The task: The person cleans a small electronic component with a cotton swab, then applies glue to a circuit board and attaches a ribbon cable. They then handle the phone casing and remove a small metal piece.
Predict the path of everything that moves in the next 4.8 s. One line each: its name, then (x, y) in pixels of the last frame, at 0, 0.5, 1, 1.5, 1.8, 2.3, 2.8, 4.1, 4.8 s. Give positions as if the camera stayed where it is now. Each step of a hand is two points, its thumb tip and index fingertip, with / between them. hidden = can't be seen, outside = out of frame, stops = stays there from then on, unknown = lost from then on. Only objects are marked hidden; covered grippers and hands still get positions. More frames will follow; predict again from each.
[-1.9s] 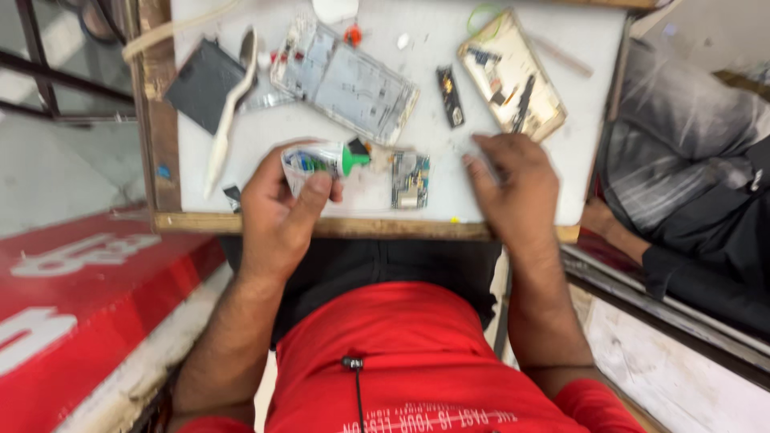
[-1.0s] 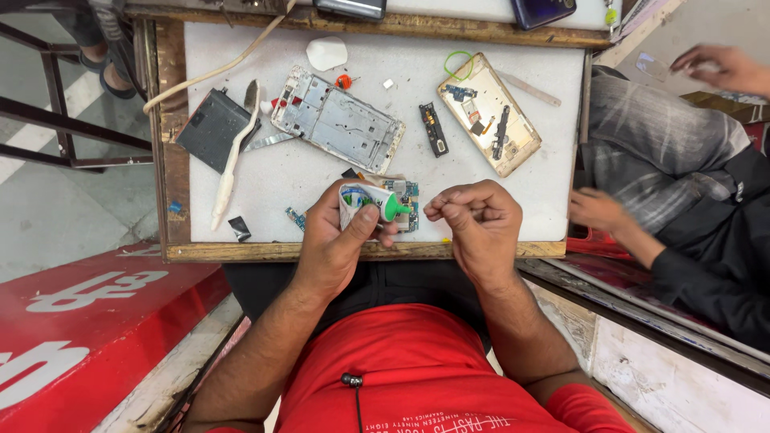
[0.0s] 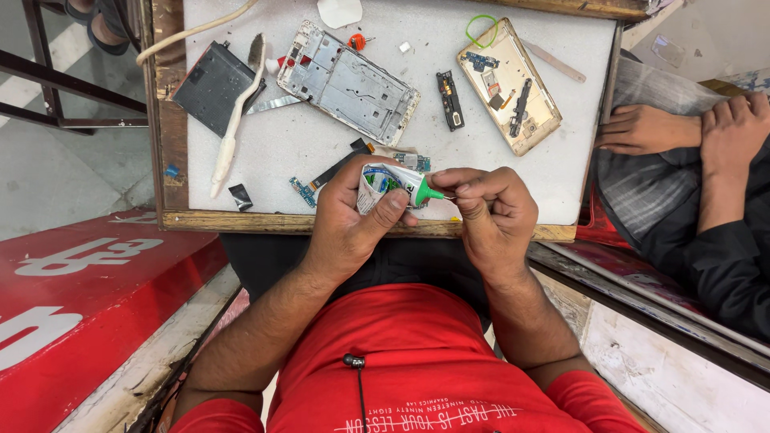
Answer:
glue tube with green nozzle: (395, 185) (400, 186) (407, 195) (559, 101) (574, 65) stops
small looped metal pin: (455, 200) (460, 200) (467, 201) (522, 162) (553, 140) (600, 107) stops
left hand: (398, 195)/(404, 173) (399, 195)/(404, 176) (419, 208)/(407, 183) (357, 162)/(344, 125) (358, 126)/(358, 104) (389, 58)/(396, 58) (348, 141)/(347, 129) (388, 207)/(377, 193) (383, 210)/(377, 202)
right hand: (465, 194)/(466, 193) (466, 196)/(468, 194) (455, 198)/(458, 193) (596, 135)/(592, 139) (607, 105)/(604, 95) (628, 138)/(627, 134) (408, 182)/(409, 142) (399, 196)/(397, 191) (399, 208)/(396, 202)

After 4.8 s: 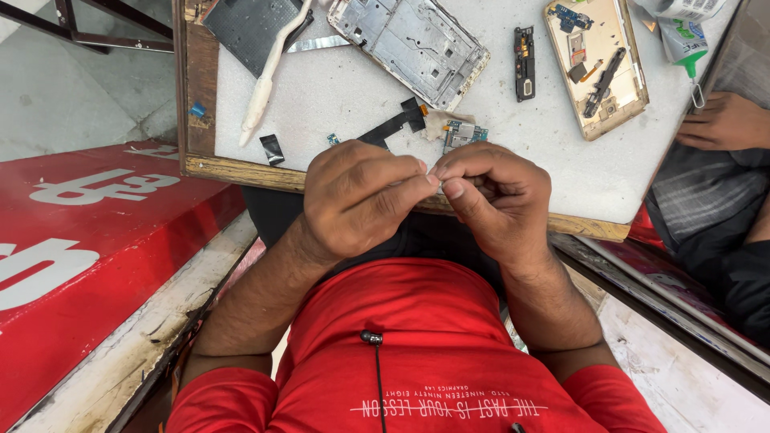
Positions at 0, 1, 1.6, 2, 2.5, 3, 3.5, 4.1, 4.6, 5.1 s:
black ribbon cable with small blue board: (385, 130) (394, 119) (401, 114) (406, 111) (409, 117) (408, 119) (404, 116) (384, 117) (378, 120) (385, 122)
left hand: (435, 183)/(434, 174) (400, 114)/(398, 109) (408, 119)/(405, 106) (399, 98)/(396, 84) (401, 99)/(404, 92) (404, 98)/(398, 103) (403, 95)/(396, 100) (408, 107)/(401, 97) (408, 106)/(398, 102) (406, 103)/(401, 96)
right hand: (448, 182)/(445, 174) (445, 128)/(456, 79) (445, 139)/(445, 84) (431, 123)/(440, 75) (435, 124)/(446, 68) (420, 117)/(421, 108) (416, 123)/(420, 103) (414, 113)/(418, 102) stops

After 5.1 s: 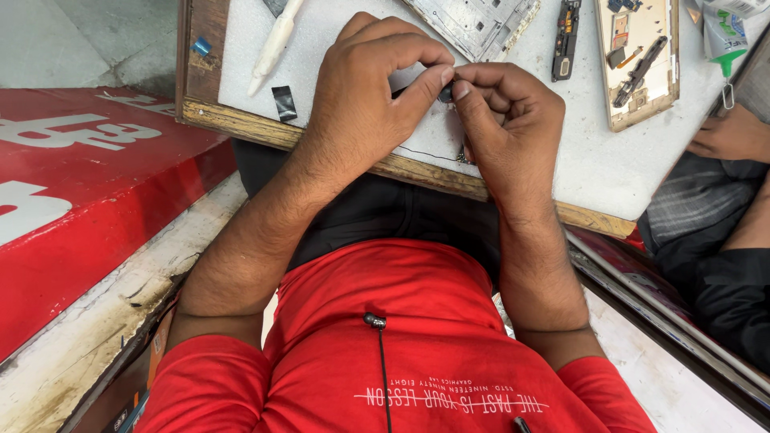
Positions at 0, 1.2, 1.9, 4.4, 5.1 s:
black ribbon cable with small blue board: (421, 91) (419, 93) (428, 88) hidden (563, 102)
left hand: (448, 74)/(442, 65) (448, 72)/(440, 65) (435, 63)/(441, 47) outside outside
right hand: (460, 84)/(455, 77) (454, 87)/(450, 77) (457, 81)/(451, 76) (680, 188)/(704, 165) (674, 163)/(678, 146)

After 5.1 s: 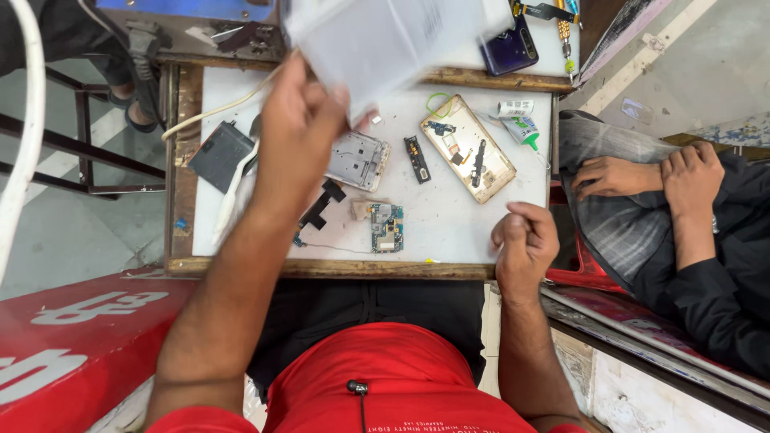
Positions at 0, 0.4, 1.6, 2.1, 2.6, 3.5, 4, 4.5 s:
black-edged phone display frame: hidden hidden (446, 204) (429, 211) (450, 234) (450, 246) (440, 244) (421, 237)
white translucent packaging sleeve: (391, 36) (446, 220) (355, 227) (203, 151) (198, 182) stops
blue-green circuit board: (386, 227) (386, 227) (386, 227) (386, 227) (386, 227) (386, 227) (355, 227) (279, 202)
left hand: (339, 95)/(335, 60) (379, 257)/(381, 248) (286, 236)/(290, 216) (167, 194)/(142, 164) (414, 282)/(417, 256) (378, 263)/(373, 212) (369, 258)/(371, 210) (299, 219)/(269, 172)
right hand: (512, 214)/(512, 201) (522, 201)/(502, 130) (478, 193)/(472, 186) (495, 191)/(479, 173) (499, 216)/(503, 192) (467, 208)/(471, 188) (471, 203)/(468, 185) (441, 194)/(438, 172)

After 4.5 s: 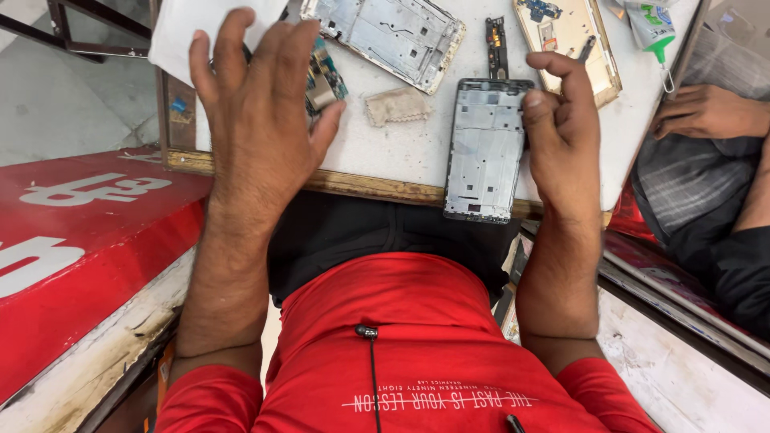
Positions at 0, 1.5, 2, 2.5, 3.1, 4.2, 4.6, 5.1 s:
white phone frame: (385, 29) (385, 29) outside (393, 1) (389, 123) (411, 121) stops
black-edged phone display frame: (487, 150) (463, 146) (450, 131) (489, 136) (460, 128) (499, 134) (499, 134) (493, 130)
blue-green circuit board: (320, 79) (301, 68) stops
left hand: (336, 109)/(307, 32) (407, 55)/(413, 47) (383, 64)/(361, 18) (396, 31)/outside (361, 133)/(352, 109) (387, 113)/(367, 109) (348, 99)/(335, 99) (396, 135)/(385, 119)
right hand: (528, 95)/(531, 62) (521, 150)/(518, 154) (420, 187)/(437, 145) (468, 168)/(472, 131) (442, 164)/(453, 110) (610, 162)/(580, 178) (661, 61)/(671, 55) (436, 184)/(453, 129)

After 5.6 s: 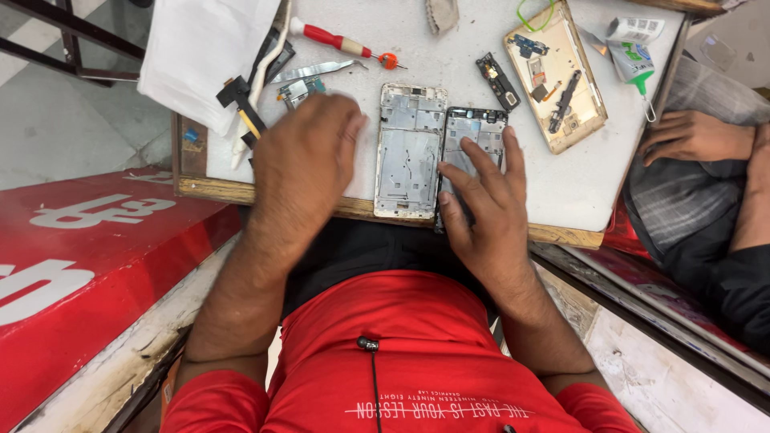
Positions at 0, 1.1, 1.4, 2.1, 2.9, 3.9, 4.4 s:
white phone frame: (410, 152) (410, 152) (410, 152) (411, 160) (442, 137) (443, 135) (452, 179)
black-edged phone display frame: (469, 166) (454, 191) (454, 191) (454, 191) (454, 191) (454, 191) hidden
right hand: (446, 194)/(443, 167) (429, 137)/(438, 87) (419, 140)/(435, 89) (434, 146)/(453, 103) (481, 132)/(485, 107) (490, 134)/(496, 106) (493, 155)/(516, 107)

